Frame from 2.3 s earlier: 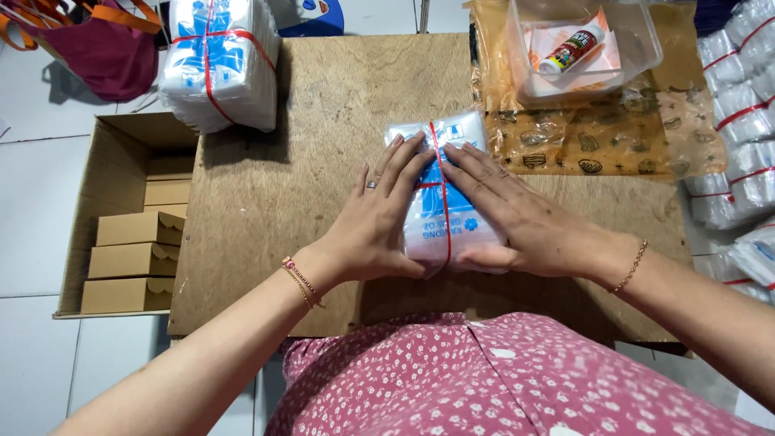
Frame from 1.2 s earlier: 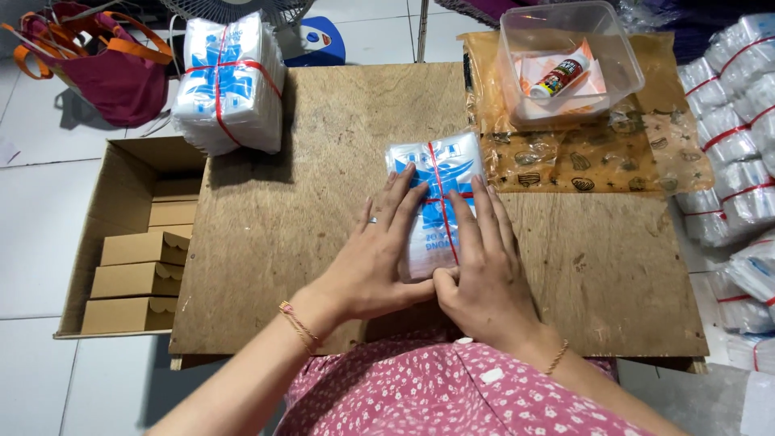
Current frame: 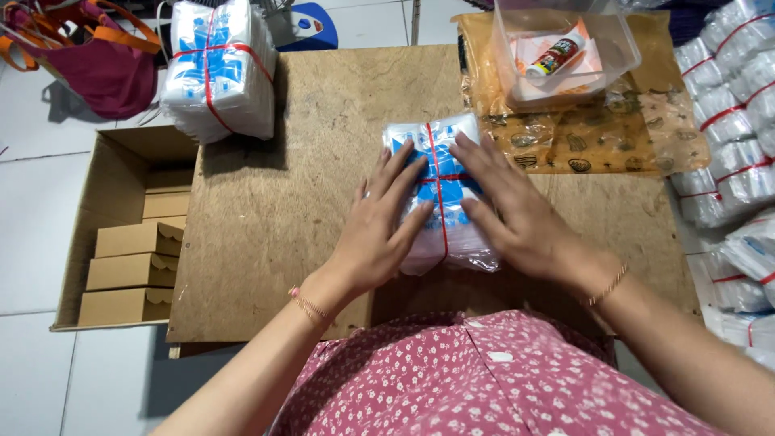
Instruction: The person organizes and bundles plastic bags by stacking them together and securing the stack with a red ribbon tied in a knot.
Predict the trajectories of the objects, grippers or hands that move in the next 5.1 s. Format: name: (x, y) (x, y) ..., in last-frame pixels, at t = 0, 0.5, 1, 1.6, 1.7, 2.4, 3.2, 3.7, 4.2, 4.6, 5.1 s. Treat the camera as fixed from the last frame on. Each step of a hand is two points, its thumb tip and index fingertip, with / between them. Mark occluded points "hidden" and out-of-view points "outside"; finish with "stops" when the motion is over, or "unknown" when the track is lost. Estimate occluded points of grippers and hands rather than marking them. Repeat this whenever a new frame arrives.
bundle of blue-printed plastic bags tied with red ribbon: (440, 191) (440, 195) (441, 190) (445, 195) (445, 199) (451, 122) (445, 128) (442, 128) (458, 181) (436, 184) (436, 204)
left hand: (430, 210)/(420, 158) (432, 235)/(423, 133) (425, 260)/(427, 133) (417, 151)/(410, 122) (415, 148)/(405, 127) (425, 114)/(400, 84) (421, 92)/(425, 70) (385, 69)/(397, 79) (415, 242)/(401, 125) (358, 163)/(382, 157) (415, 157)/(426, 172)
right hand: (462, 203)/(454, 146) (445, 221)/(446, 120) (470, 268)/(429, 135) (446, 126)/(439, 119) (449, 124)/(442, 125) (490, 105)/(477, 82) (484, 94)/(494, 40) (506, 85)/(491, 75) (522, 142)/(447, 190) (457, 189)/(428, 178) (461, 162)/(432, 169)

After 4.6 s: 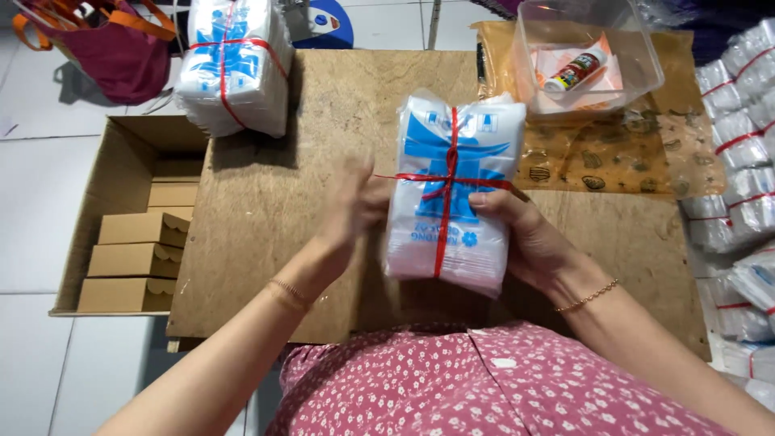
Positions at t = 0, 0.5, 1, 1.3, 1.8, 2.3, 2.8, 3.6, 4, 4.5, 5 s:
bundle of blue-printed plastic bags tied with red ribbon: (453, 191) (452, 211) (432, 232) (436, 233) (437, 237) (437, 239) (444, 237) (439, 230) stops
left hand: (376, 165)/(399, 160) (435, 163)/(443, 179) (417, 159)/(380, 155) (407, 159)/(384, 135) (416, 186)/(414, 174) (426, 326)/(417, 224) (435, 315)/(429, 233) (422, 148)/(425, 151) (416, 147)/(421, 153) (410, 153)/(409, 163) (431, 154)/(420, 164)
right hand: (475, 198)/(444, 184) (482, 172)/(449, 175) (467, 155)/(471, 153) (465, 170)/(440, 162) (459, 172)/(442, 172) (449, 135)/(431, 160) (463, 126)/(450, 153) (468, 157)/(461, 156) (462, 152)/(457, 159) (467, 157)/(463, 163) (457, 156)/(455, 161)

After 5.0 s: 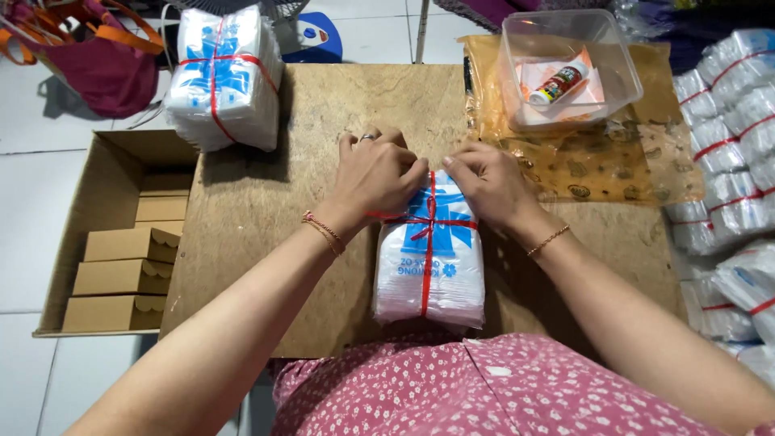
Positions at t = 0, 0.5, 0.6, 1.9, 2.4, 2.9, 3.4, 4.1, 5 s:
bundle of blue-printed plastic bags tied with red ribbon: (430, 242) (436, 235) (447, 219) (459, 207) (463, 206) (463, 204) (466, 203) (466, 207) (477, 222)
left hand: (422, 163)/(412, 173) (434, 177)/(440, 182) (446, 179)/(420, 158) (458, 190)/(440, 195) (441, 161)/(434, 191) (447, 151)/(426, 171) (428, 141)/(441, 139) (427, 152)/(437, 152) (408, 227)/(453, 218)
right hand: (449, 164)/(446, 170) (461, 177)/(449, 184) (475, 182)/(465, 175) (483, 184)/(477, 200) (496, 166)/(504, 198) (505, 154)/(518, 183) (543, 154)/(528, 130) (542, 138)/(493, 158) (508, 217)/(463, 213)

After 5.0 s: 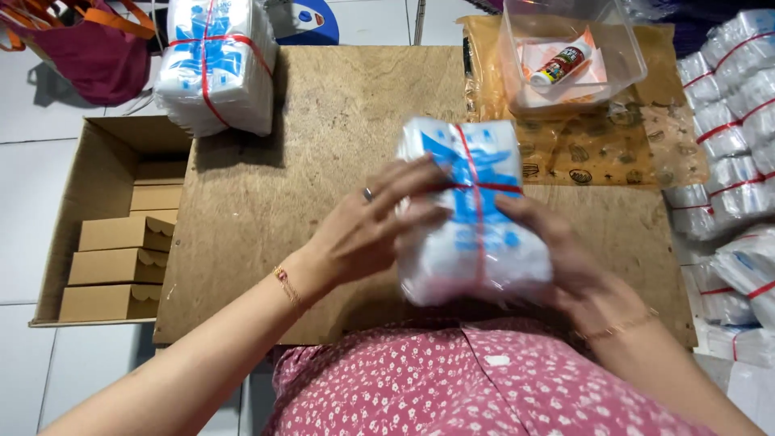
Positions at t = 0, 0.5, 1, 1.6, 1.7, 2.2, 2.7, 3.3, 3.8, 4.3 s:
bundle of blue-printed plastic bags tied with red ribbon: (472, 208) (448, 190) (450, 187) (394, 192) (402, 200) (393, 199) (392, 177) (326, 79) (292, 63) (302, 61)
left hand: (404, 215)/(448, 204) (435, 170)/(427, 120) (410, 133)/(400, 112) (415, 136)/(426, 129) (447, 124)/(453, 124) (370, 223)/(341, 221) (348, 176)/(379, 188) outside/(180, 2) (177, 48)/(204, 66) (238, 102)/(217, 71)
right hand: (503, 201)/(459, 199) (439, 148)/(440, 103) (469, 126)/(464, 102) (358, 299)/(341, 279) (344, 239)/(336, 241) (427, 191)/(409, 189) (430, 181)/(406, 170) (352, 75)/(345, 75) (317, 63)/(315, 63) (434, 182)/(425, 171)

